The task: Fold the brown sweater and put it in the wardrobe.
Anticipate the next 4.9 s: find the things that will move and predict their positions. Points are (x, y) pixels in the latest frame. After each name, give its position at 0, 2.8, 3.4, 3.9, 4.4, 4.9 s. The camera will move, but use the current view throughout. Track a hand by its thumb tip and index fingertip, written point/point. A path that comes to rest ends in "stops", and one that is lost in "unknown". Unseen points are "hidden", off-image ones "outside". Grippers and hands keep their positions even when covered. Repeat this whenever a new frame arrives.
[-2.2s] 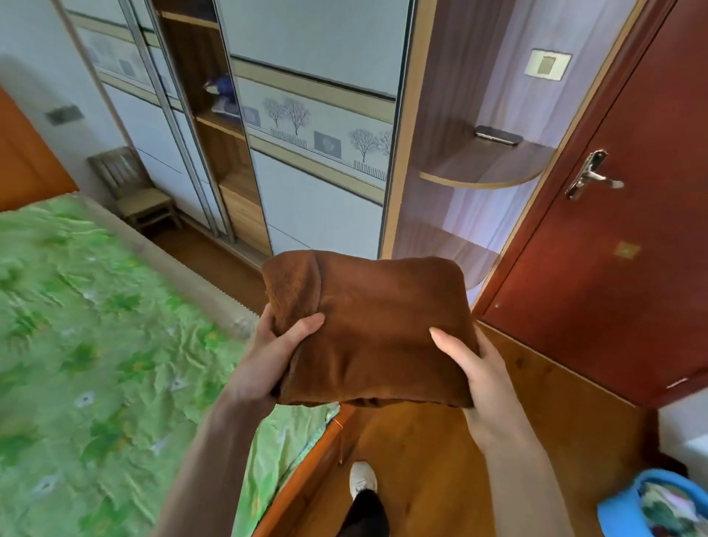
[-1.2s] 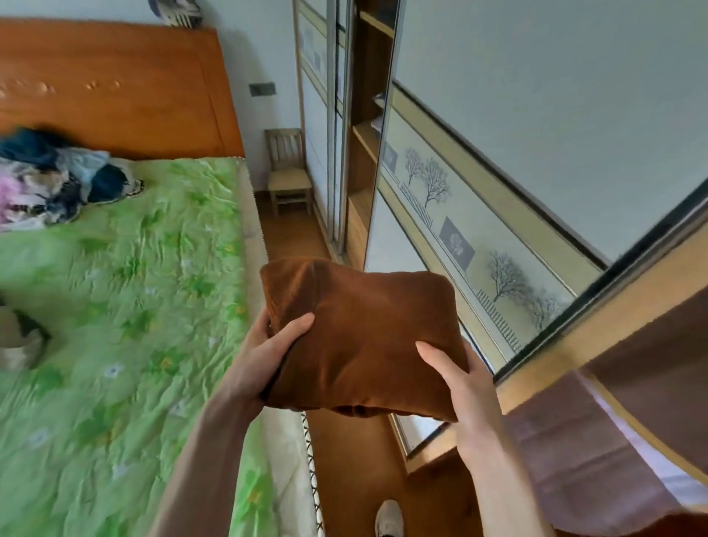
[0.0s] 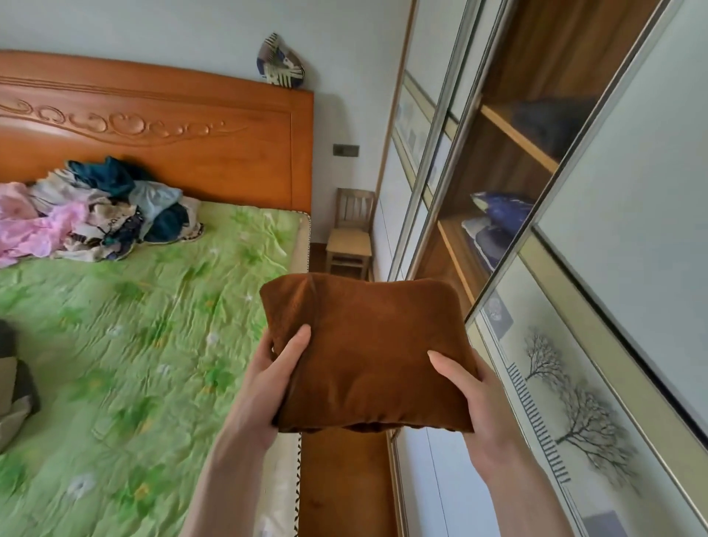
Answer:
folded brown sweater: (368, 353) (534, 32) (606, 85) (601, 91) (600, 100) (570, 64)
left hand: (310, 326)/(304, 314) (517, 5)/(532, 13) (596, 46)/(597, 71) (612, 50)/(643, 36) (600, 68)/(628, 61) (559, 62)/(584, 54)
right hand: (429, 356)/(436, 332) (539, 0)/(572, 17) (636, 47)/(683, 76) (617, 53)/(664, 53) (617, 70)/(663, 65) (559, 54)/(602, 37)

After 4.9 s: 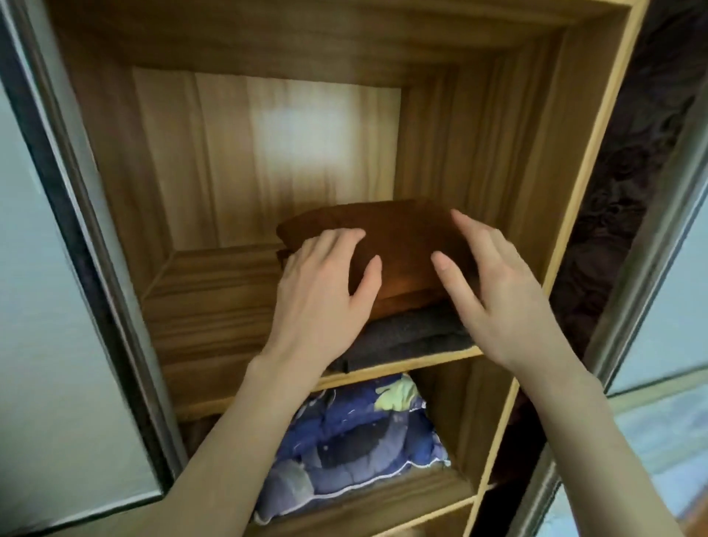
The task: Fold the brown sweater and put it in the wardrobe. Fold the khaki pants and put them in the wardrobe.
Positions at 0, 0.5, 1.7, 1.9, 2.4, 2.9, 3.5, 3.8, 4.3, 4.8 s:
left hand: (373, 258)/(361, 231) (504, 351)/(500, 304) outside outside outside outside outside outside unknown
right hand: (443, 255)/(455, 212) (680, 433)/outside outside outside outside outside outside outside unknown

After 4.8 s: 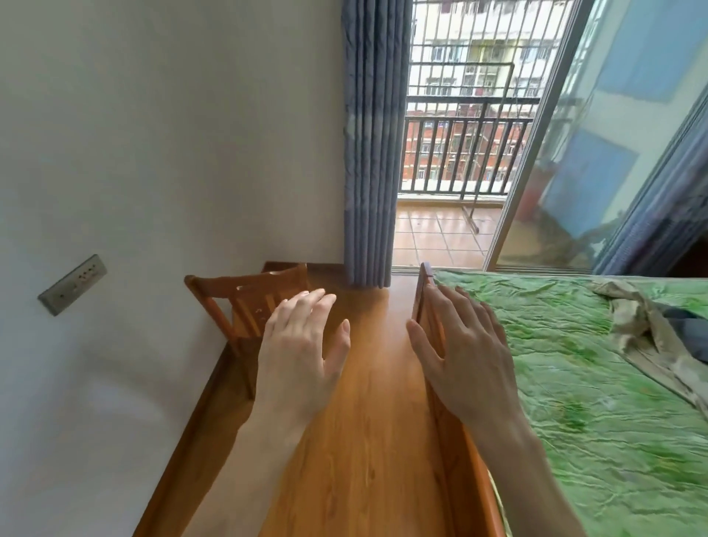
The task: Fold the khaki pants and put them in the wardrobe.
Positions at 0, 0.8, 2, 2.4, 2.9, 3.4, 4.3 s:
left hand: (346, 322)/(332, 298) (385, 178)/(378, 175) (450, 121)/(449, 117) (479, 121)/(481, 117) (526, 123)/(532, 120) (559, 133)/(567, 133) (644, 192)/(656, 196)
right hand: (413, 322)/(430, 286) (412, 179)/(423, 168) (463, 122)/(475, 121) (491, 124)/(504, 123) (538, 123)/(553, 125) (565, 140)/(581, 142) (631, 200)/(643, 211)

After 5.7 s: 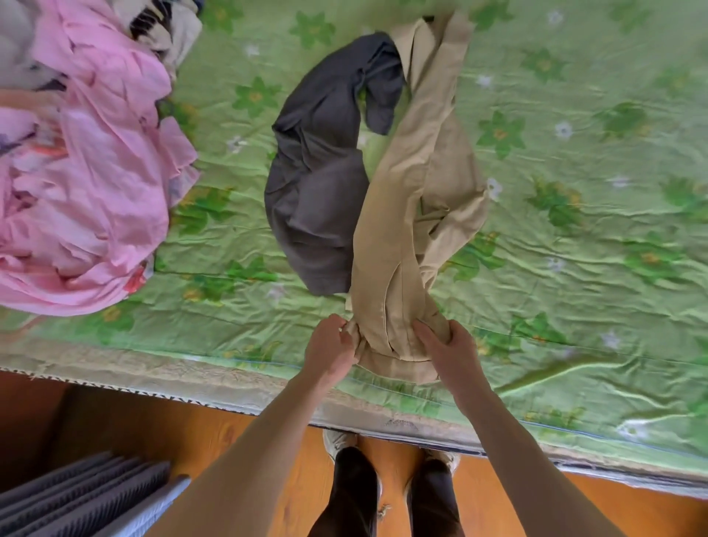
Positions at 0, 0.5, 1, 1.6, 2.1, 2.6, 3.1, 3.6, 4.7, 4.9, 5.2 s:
khaki pants: (412, 221) (447, 236) (524, 169) outside outside outside outside outside outside hidden hidden
left hand: (344, 331)/(347, 331) (370, 248)/(356, 274) (572, 15)/(531, 33) unknown
right hand: (415, 322)/(426, 337) (594, 247)/(588, 286) unknown

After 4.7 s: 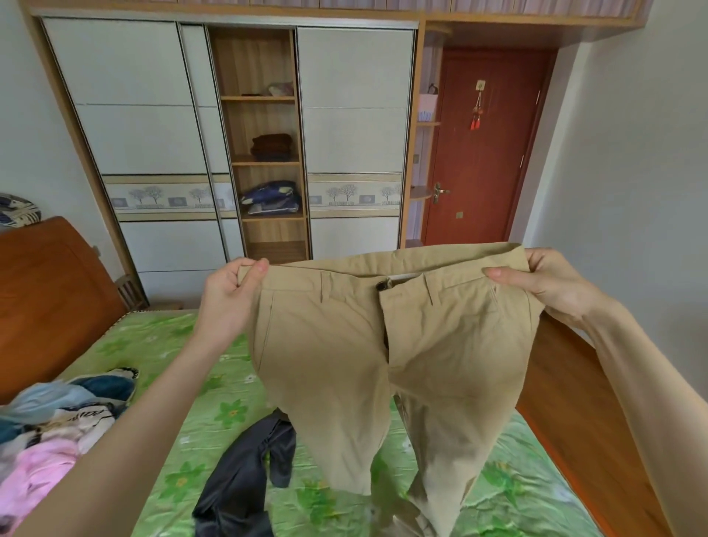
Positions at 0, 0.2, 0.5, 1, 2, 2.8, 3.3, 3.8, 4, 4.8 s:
khaki pants: (393, 365) (396, 345) (409, 300) (395, 369) (365, 386) (403, 376) (400, 333) (388, 345) (390, 355) (408, 391)
left hand: (266, 262)/(271, 278) (269, 230)/(274, 245) (266, 134)/(279, 158) (303, 265)/(295, 279) (351, 303)/(355, 291) (355, 269)/(348, 248) (362, 161)/(360, 156) (371, 201)/(366, 188) (390, 238)/(388, 203) (364, 300)/(357, 296)
right hand: (488, 275)/(481, 272) (498, 230)/(485, 232) (517, 125)/(511, 143) (474, 243)/(471, 254) (382, 352)/(374, 309) (425, 265)/(421, 252) (442, 167)/(450, 158) (440, 236)/(438, 224) (437, 248)/(431, 242) (428, 291)/(426, 294)

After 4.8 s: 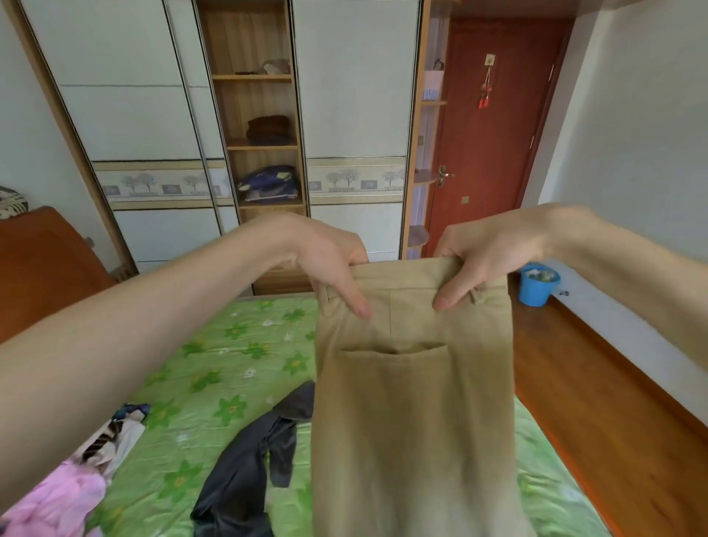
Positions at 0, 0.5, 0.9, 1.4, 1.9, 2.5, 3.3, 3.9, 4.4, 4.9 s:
khaki pants: (415, 415) (394, 243) (413, 282) (404, 470) (403, 516) outside outside outside outside (407, 534)
left hand: (364, 317)/(356, 311) (359, 106)/(358, 116) (378, 245)/(384, 233) outside outside outside outside outside outside outside
right hand: (439, 308)/(437, 310) (453, 87)/(453, 98) (463, 236)/(451, 234) outside outside outside outside outside outside outside

